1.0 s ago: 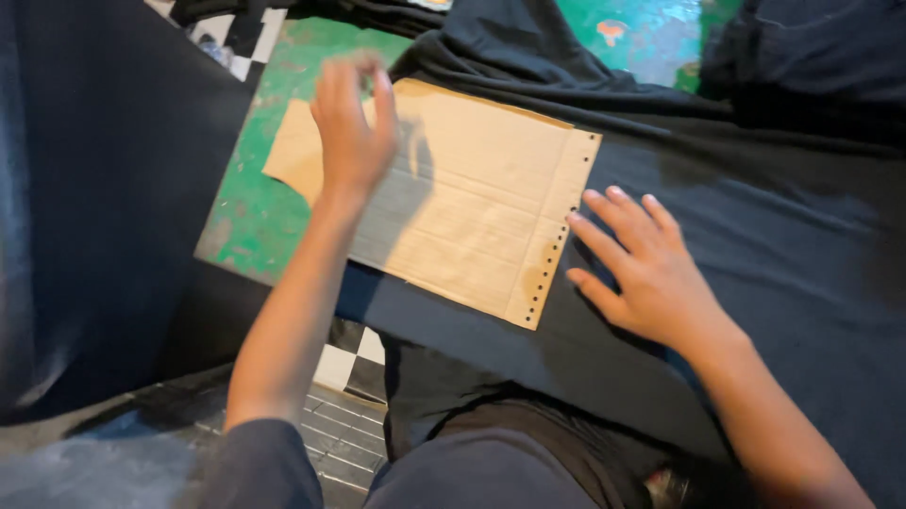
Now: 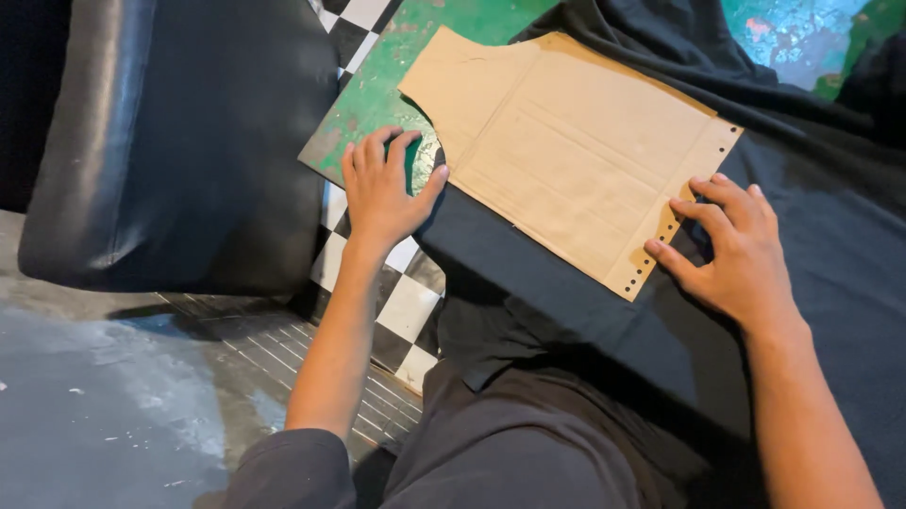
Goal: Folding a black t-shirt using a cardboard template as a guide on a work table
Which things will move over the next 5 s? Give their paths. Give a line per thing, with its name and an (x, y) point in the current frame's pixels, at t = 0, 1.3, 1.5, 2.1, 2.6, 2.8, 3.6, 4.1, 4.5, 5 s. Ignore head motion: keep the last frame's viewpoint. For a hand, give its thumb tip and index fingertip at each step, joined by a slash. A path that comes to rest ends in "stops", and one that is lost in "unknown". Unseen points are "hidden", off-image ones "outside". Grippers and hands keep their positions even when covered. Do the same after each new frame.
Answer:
left hand: (442, 170)/(415, 140) (446, 178)/(421, 141) (446, 178)/(421, 141) (447, 178)/(420, 140) (446, 180)/(418, 139) (456, 172)/(432, 127) (617, 163)/(634, 110) stops
right hand: (654, 247)/(677, 208) (649, 259)/(667, 205) (649, 258)/(667, 205) (648, 257)/(666, 203) (645, 257)/(664, 204) (645, 257)/(666, 203) (685, 185)/(725, 146) outside (736, 221)/(766, 186) outside

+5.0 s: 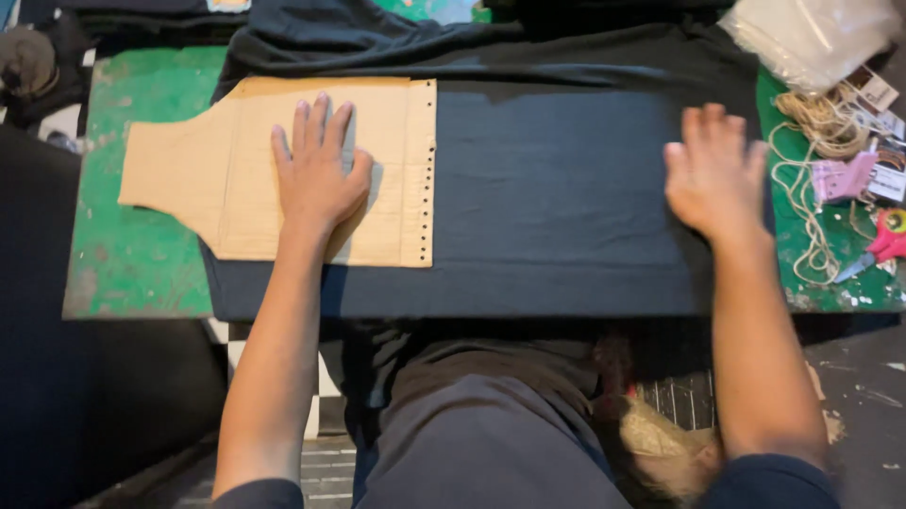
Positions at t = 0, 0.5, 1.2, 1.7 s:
left hand: (362, 155)/(351, 107) (488, 182)/(489, 143) stops
right hand: (667, 150)/(689, 115) (517, 217)/(524, 170) (727, 207)/(744, 177) (636, 213)/(648, 182)

